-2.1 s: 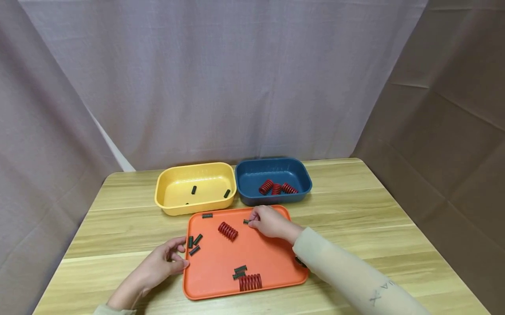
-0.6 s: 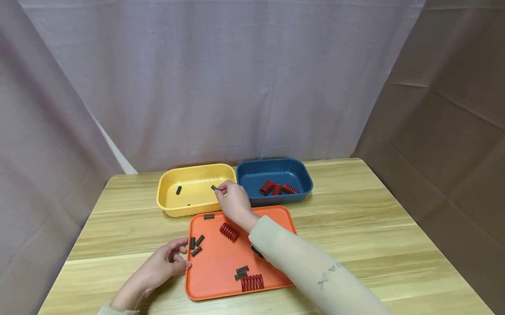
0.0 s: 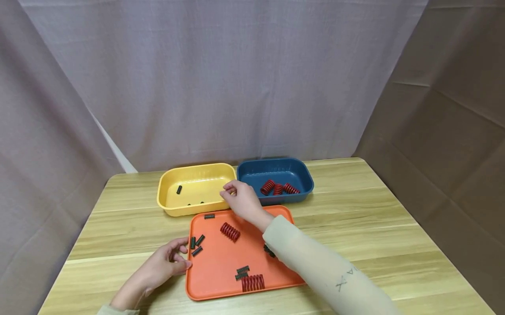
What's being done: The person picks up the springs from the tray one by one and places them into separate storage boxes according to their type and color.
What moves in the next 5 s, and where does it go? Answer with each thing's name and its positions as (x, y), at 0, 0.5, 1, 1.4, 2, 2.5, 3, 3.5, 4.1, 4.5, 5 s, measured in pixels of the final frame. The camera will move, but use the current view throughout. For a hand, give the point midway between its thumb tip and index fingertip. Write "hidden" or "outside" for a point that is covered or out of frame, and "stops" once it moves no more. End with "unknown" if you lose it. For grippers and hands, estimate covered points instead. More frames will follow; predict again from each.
small dark green spring: (193, 242) (193, 242) (193, 242) (193, 242) (193, 242) (193, 242) (193, 241) (191, 232) (183, 199) (181, 194) (181, 194)
left hand: (200, 251) (200, 250) (201, 250) (201, 251) (200, 241) (206, 238) (206, 242) (204, 234) (194, 200) (193, 194) (192, 193)
right hand: (231, 191) (273, 204) (300, 219) (301, 226) stops

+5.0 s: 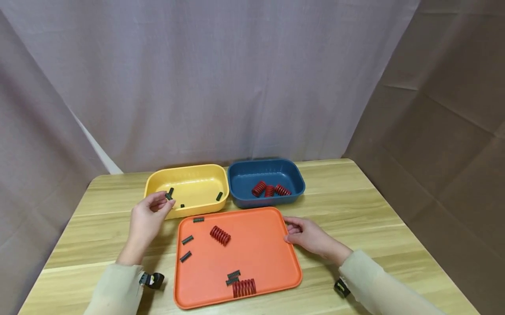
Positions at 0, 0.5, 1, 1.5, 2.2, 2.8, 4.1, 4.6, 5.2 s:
small dark green spring: (169, 197) (176, 206) hidden hidden hidden hidden hidden hidden hidden
small dark green spring: (185, 256) (185, 256) (185, 256) (185, 256) (189, 253) (185, 230) (176, 198) (172, 199) (166, 200)
left hand: (180, 196) (187, 205) (198, 241) (200, 254) (199, 252) (195, 231) (183, 197) (185, 200) (195, 220)

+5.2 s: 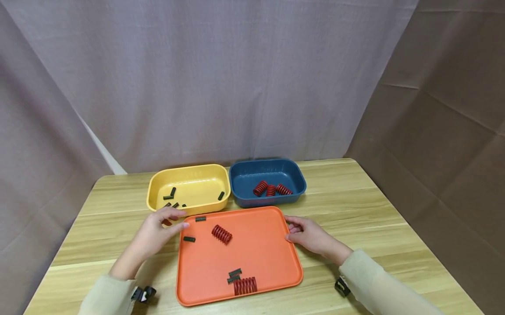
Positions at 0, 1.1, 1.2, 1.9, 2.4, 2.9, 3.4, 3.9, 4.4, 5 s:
small dark green spring: (189, 239) (190, 239) (190, 240) (190, 234) (192, 223) (190, 214) (183, 194) (185, 195) (197, 204) hidden
left hand: (197, 218) (201, 239) (201, 240) (200, 234) (202, 224) (200, 214) (193, 195) (195, 196) (196, 193) (205, 208)

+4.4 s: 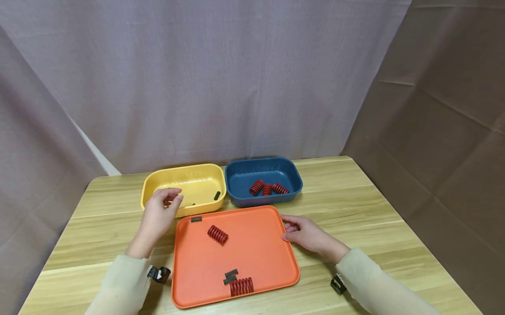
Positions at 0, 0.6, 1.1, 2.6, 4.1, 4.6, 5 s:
small dark green spring: (196, 220) (196, 220) (196, 220) (200, 226) (178, 193) stops
left hand: (191, 193) (200, 208) (206, 223) (207, 229) (185, 197) stops

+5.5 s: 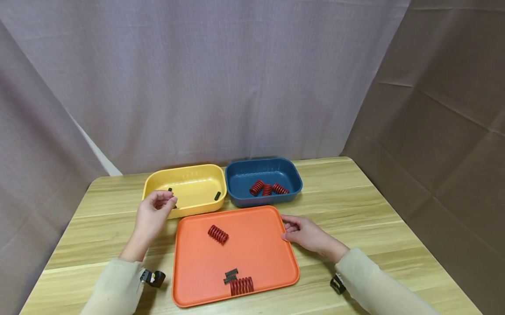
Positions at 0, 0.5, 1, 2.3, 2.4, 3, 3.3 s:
large red spring: (218, 234) (218, 234) (218, 233) (219, 229) (219, 226) (229, 204) (235, 190)
left hand: (185, 196) (206, 205) (231, 223) (230, 230) (230, 225) (241, 204) (245, 190)

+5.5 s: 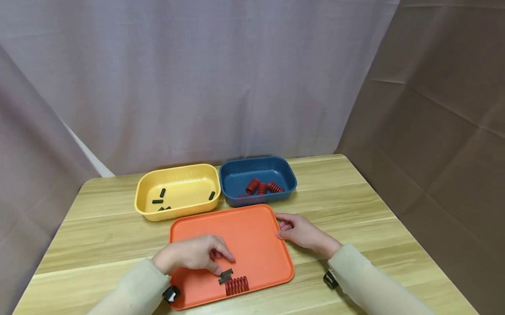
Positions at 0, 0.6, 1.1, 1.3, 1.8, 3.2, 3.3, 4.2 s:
small dark green spring: (226, 273) (227, 273) (227, 265) (228, 256) (222, 226) (182, 193) (182, 194) (187, 204)

